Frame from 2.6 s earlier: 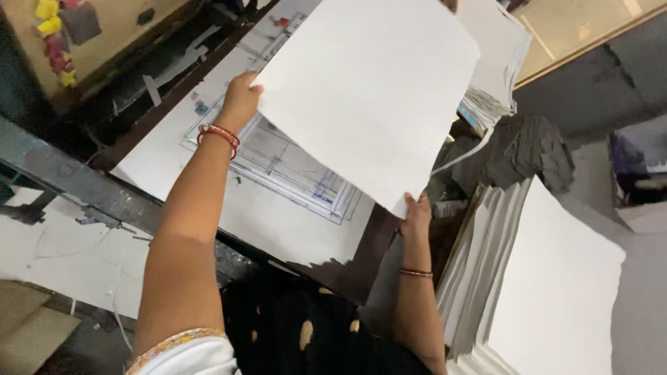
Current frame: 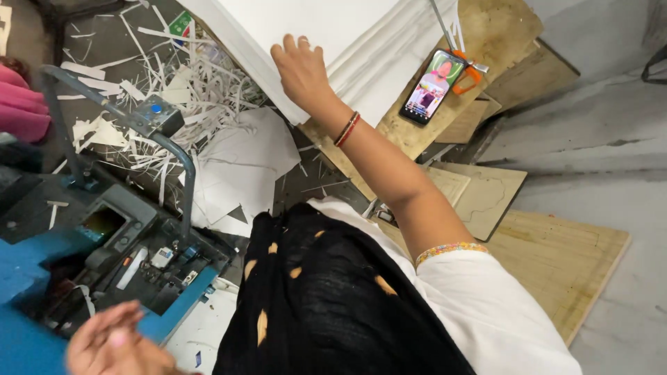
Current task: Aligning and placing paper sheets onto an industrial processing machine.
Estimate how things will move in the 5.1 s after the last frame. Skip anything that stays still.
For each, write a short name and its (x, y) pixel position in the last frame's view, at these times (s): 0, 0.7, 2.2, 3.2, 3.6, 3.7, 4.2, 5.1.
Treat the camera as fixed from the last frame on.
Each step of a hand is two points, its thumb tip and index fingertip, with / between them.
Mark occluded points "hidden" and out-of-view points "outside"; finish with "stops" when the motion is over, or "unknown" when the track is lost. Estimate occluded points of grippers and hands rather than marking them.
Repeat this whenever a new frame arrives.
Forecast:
large white paper sheet: (307, 21) outside outside outside outside outside outside outside
left hand: (98, 334)/(81, 322) (349, 146)/(348, 133) (342, 126)/(346, 116) (392, 73)/(391, 57) (388, 74)/(386, 56) (388, 74)/(385, 58) (387, 77)/(370, 56) (307, 140)/(307, 132)
right hand: (290, 70)/(281, 55) (369, 67)/(375, 53) (540, 59)/(578, 36) (364, 48)/(374, 25) (363, 45)/(372, 33) (362, 44)/(371, 32) (370, 42)/(381, 33) (524, 83)/(535, 76)

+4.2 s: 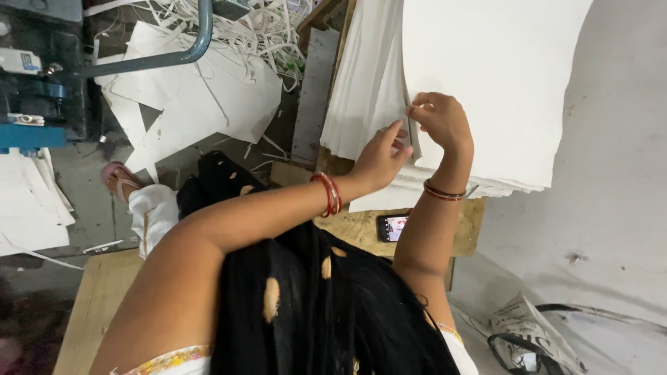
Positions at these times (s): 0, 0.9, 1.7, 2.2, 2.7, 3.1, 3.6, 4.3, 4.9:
large white paper sheet: (490, 81) (430, 56) outside outside outside outside stops
large white paper sheet: hidden hidden (453, 103) (453, 103) (453, 103) (453, 103) (461, 89) (476, 93) (468, 48)
left hand: (410, 145)/(403, 118) (302, 141)/(303, 133) outside outside outside outside outside (273, 164)/(279, 146) (370, 100)/(371, 87)
right hand: (411, 110)/(416, 107) (450, 198)/(454, 197) (367, 71)/(370, 64) (173, 117)/(182, 101) (195, 140)/(209, 117) (309, 121)/(319, 113) (379, 97)/(392, 94) (391, 86)/(403, 82) (359, 151)/(401, 112)

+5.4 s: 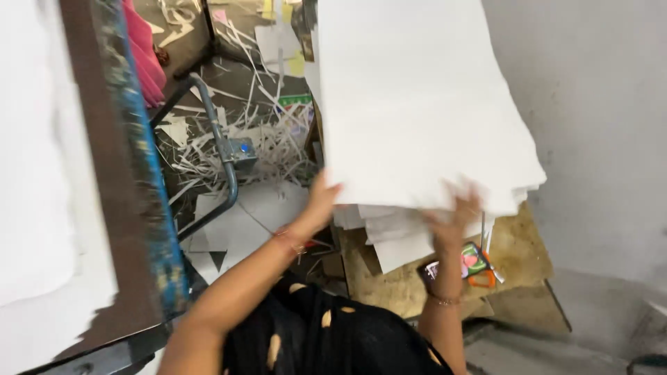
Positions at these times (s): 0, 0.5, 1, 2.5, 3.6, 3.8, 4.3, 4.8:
large white paper sheet: (417, 99) (321, 125) (35, 111) hidden hidden hidden outside outside
large white paper sheet: hidden (460, 112) (460, 112) (445, 101) (448, 87) (421, 83) (392, 112) (79, 89)
left hand: (338, 180)/(337, 166) (231, 132)/(232, 123) outside unknown
right hand: (423, 209)/(449, 185) (406, 211)/(413, 201) (254, 147)/(260, 141) (388, 154)/(404, 138) (385, 134)/(398, 129) (433, 158)/(442, 147) (458, 220)/(462, 214) (300, 155)/(305, 139)

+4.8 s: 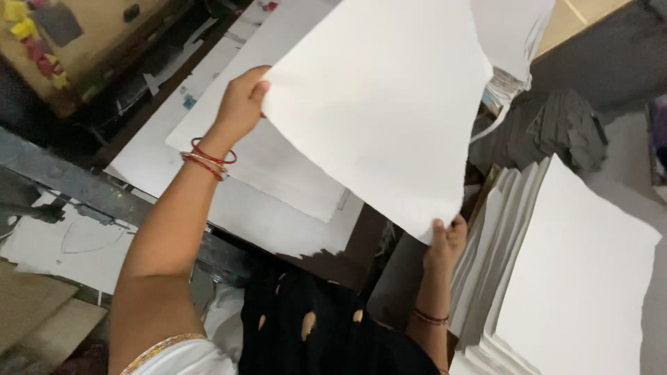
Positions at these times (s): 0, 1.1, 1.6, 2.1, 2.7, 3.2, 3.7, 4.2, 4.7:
large white paper sheet: (380, 104) (305, 90) (312, 79) stops
large white paper sheet: (578, 276) (578, 276) (578, 276) (515, 239) (568, 254) (569, 251) (518, 223) (496, 143) (303, 78)
left hand: (270, 85)/(279, 74) (188, 120)/(181, 118) unknown
right hand: (438, 220)/(446, 213) (370, 209)/(382, 195) (460, 244)/(470, 241) (464, 223)/(475, 220) (477, 237)/(485, 238) (488, 246)/(486, 252) (486, 352)/(490, 354) (479, 276)/(489, 270) (357, 173)/(368, 167)

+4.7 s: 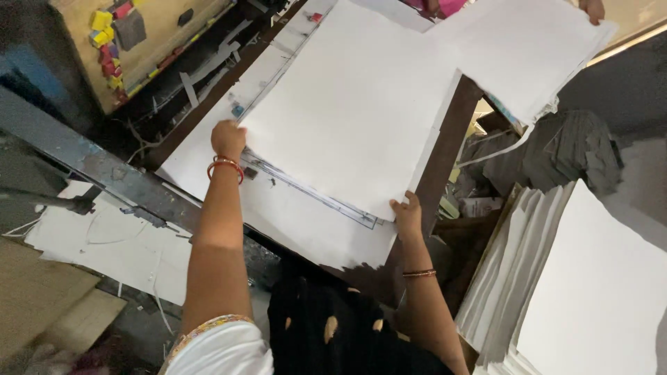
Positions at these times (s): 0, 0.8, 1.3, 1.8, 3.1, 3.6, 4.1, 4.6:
large white paper sheet: (349, 109) (340, 126) (340, 126) (340, 126) (340, 126) (340, 126) hidden hidden
large white paper sheet: (594, 292) (594, 292) (594, 292) (579, 250) (635, 287) (602, 281) (559, 281) (578, 262)
left hand: (243, 129)/(237, 127) (213, 131)/(212, 128) unknown
right hand: (393, 198)/(404, 192) (420, 244)/(421, 239) (509, 260)/(512, 259) (500, 227)/(507, 224) (531, 270)/(537, 270) (563, 323)/(558, 315) (551, 367)/(569, 374) (470, 269)/(485, 254)

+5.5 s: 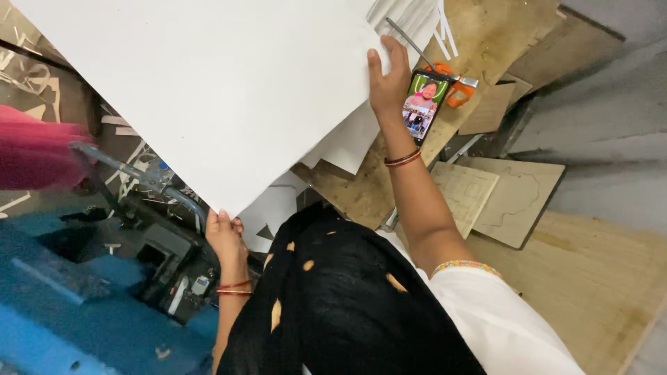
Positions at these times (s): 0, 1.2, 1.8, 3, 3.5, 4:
large white paper sheet: (214, 73) (175, 106) outside (0, 269) (52, 314) (52, 314)
left hand: (222, 208)/(223, 198) (99, 172)/(102, 159) outside (147, 261)/(143, 264) unknown
right hand: (370, 51)/(384, 38) (347, 105)/(345, 97) (274, 135)/(268, 116) (235, 160)/(232, 137) (309, 134)/(308, 127) (310, 52)/(309, 35)

